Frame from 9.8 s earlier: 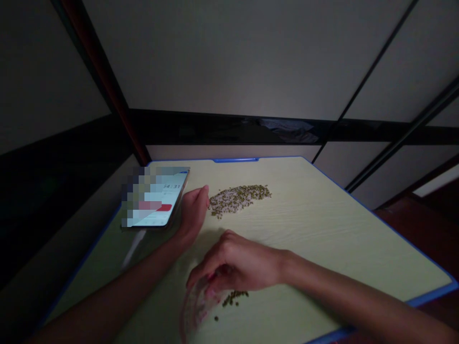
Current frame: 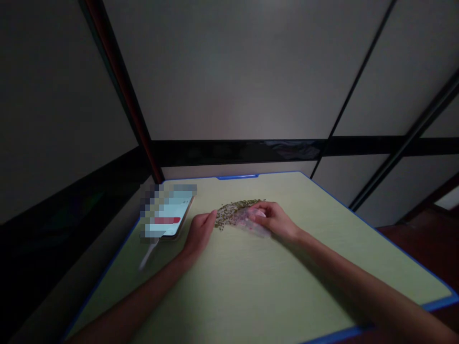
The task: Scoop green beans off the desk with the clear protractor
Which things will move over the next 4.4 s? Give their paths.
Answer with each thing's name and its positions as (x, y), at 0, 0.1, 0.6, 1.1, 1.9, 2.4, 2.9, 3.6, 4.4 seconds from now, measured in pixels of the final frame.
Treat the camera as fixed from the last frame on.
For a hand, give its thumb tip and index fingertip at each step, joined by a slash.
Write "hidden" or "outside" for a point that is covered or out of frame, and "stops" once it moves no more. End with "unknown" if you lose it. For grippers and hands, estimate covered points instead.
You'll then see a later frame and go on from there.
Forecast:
clear plastic protractor: (248, 222) (260, 204) (280, 199) (281, 197) (272, 195) (275, 197) (277, 199) stops
left hand: (217, 212)/(208, 226) (217, 209)/(208, 223) (206, 200)/(202, 217) (215, 208)/(207, 224) (219, 205)/(210, 219) stops
right hand: (250, 217)/(249, 212) (260, 203)/(259, 199) (282, 196)/(279, 193) (284, 195)/(284, 192) (278, 193)/(275, 193) (279, 195)/(275, 194) (283, 197)/(279, 197) (284, 201)/(281, 202) (284, 198)/(281, 197)

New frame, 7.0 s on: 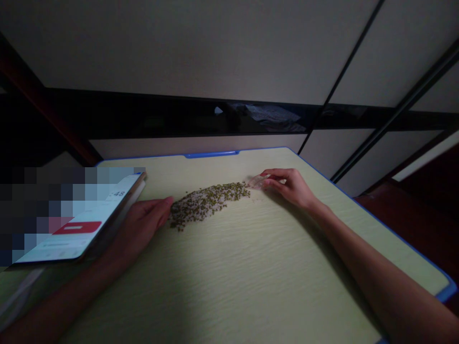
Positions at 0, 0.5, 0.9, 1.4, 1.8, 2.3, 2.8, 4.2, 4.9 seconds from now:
clear plastic protractor: (257, 182) (261, 183) (261, 187) (262, 182) (259, 182) (257, 184) (261, 186) (260, 189) (259, 193)
right hand: (264, 181)/(258, 179) (268, 184)/(261, 182) (268, 186)/(261, 185) (268, 181)/(263, 178) (266, 181)/(260, 179) (264, 184)/(259, 180) (268, 185)/(262, 184) (267, 187)/(260, 185) (267, 191)/(259, 188)

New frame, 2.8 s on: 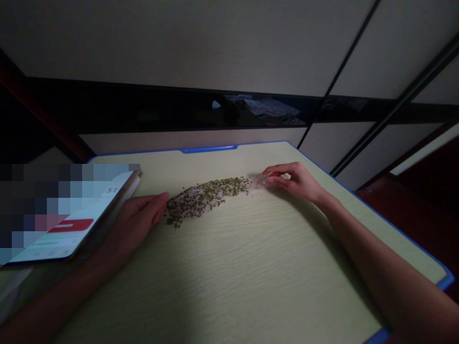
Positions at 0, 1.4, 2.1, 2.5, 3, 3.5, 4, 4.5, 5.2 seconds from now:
clear plastic protractor: (259, 181) (258, 184) (257, 187) (259, 185) (260, 184) (254, 192) (263, 183) stops
right hand: (267, 180)/(260, 179) (265, 181)/(258, 180) (266, 186)/(258, 183) (266, 183)/(259, 181) (265, 182)/(259, 180) (262, 189)/(254, 185) (268, 183)/(261, 180) stops

